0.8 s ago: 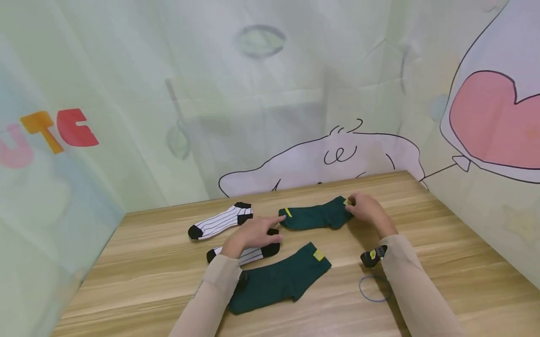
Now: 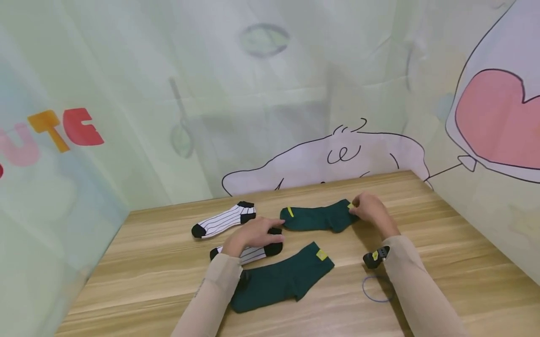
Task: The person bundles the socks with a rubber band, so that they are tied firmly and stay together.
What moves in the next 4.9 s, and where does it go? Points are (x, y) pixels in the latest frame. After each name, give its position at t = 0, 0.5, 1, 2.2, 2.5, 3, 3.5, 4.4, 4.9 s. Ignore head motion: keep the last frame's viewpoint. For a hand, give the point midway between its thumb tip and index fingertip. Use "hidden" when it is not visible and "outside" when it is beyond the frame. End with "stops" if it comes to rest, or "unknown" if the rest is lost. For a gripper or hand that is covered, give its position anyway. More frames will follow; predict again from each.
dark green sock with yellow marks: (317, 218) (317, 218) (316, 218) (314, 216) (312, 215) (309, 216) (302, 221) (296, 224) (291, 234)
left hand: (275, 228) (275, 229) (273, 229) (268, 223) (264, 226) (259, 228) (249, 233) (239, 243) (233, 251)
right hand: (341, 206) (341, 210) (340, 209) (337, 202) (335, 201) (333, 199) (327, 203) (322, 206) (317, 211)

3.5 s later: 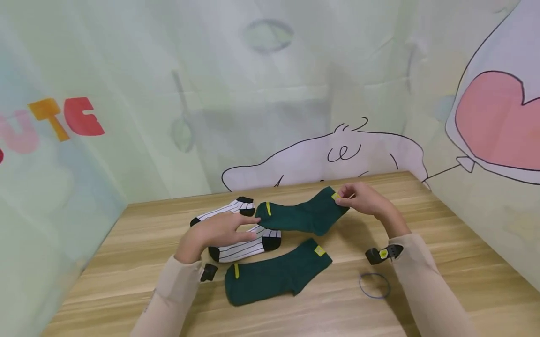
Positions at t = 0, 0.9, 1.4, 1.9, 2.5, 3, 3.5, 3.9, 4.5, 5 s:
dark green sock with yellow marks: (301, 217) (295, 220) (291, 229) (287, 234) (283, 240) (279, 256) (278, 265) (280, 268) (280, 270) (279, 273)
left hand: (249, 228) (239, 237) (232, 245) (226, 247) (220, 247) (216, 260) (213, 272) (217, 275) (220, 284) (220, 277)
right hand: (327, 201) (322, 203) (316, 207) (313, 212) (308, 218) (305, 232) (306, 243) (309, 246) (314, 254) (314, 256)

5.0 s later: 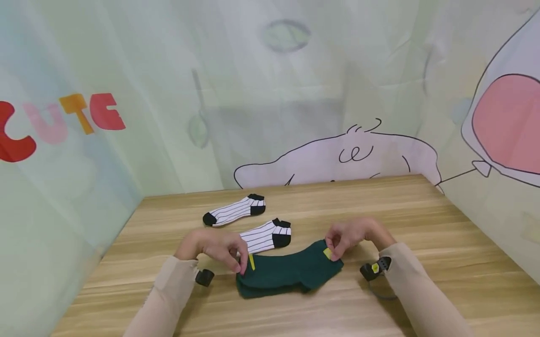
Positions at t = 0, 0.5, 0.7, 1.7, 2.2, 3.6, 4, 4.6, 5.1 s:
white striped sock with black heel and toe: (258, 239) (258, 239) (258, 239) (258, 239) (255, 241) (255, 243) (257, 238) (263, 231) (269, 229)
left hand: (231, 269) (234, 251) (232, 244) (220, 239) (222, 240) (219, 236) (220, 230) (223, 225) (230, 226)
right hand: (324, 254) (308, 237) (302, 230) (274, 216) (272, 225) (274, 230) (280, 229) (287, 220) (294, 217)

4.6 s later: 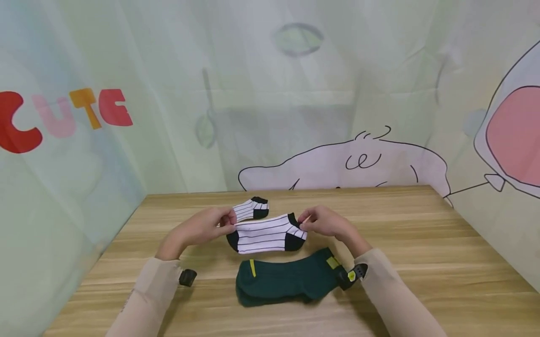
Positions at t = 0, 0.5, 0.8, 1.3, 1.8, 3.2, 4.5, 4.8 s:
white striped sock with black heel and toe: (267, 235) (273, 234) (275, 235) (281, 243) (285, 254) (292, 268) stops
left hand: (225, 226) (232, 227) (233, 228) (237, 233) (241, 240) (250, 253) (248, 263) (247, 264)
right hand: (290, 224) (297, 222) (301, 223) (310, 232) (318, 246) (326, 260) (316, 251) (314, 256)

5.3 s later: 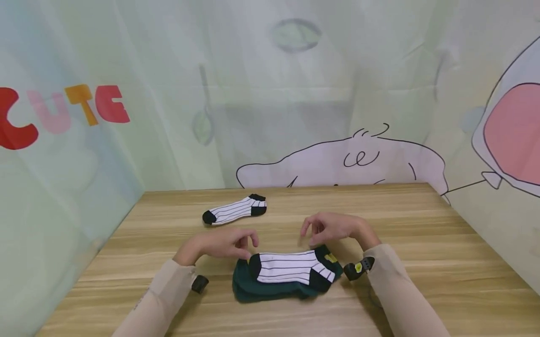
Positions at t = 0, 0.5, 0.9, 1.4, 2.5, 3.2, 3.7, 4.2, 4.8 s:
left hand: (243, 250) (236, 241) (230, 235) (222, 228) (209, 212) (202, 211) (202, 217) (202, 221) (201, 226)
right hand: (296, 239) (289, 214) (285, 206) (279, 205) (261, 193) (252, 192) (249, 193) (245, 197) (243, 200)

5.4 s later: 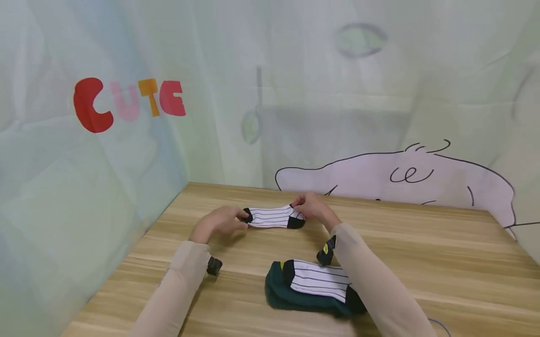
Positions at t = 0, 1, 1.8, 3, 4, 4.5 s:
white striped sock with black heel and toe: (273, 217) (279, 217) (284, 217) (302, 220) (312, 225) (317, 232)
left hand: (239, 220) (243, 217) (247, 217) (261, 215) (268, 219) (272, 223)
right hand: (284, 208) (293, 206) (298, 206) (315, 209) (330, 217) (338, 224)

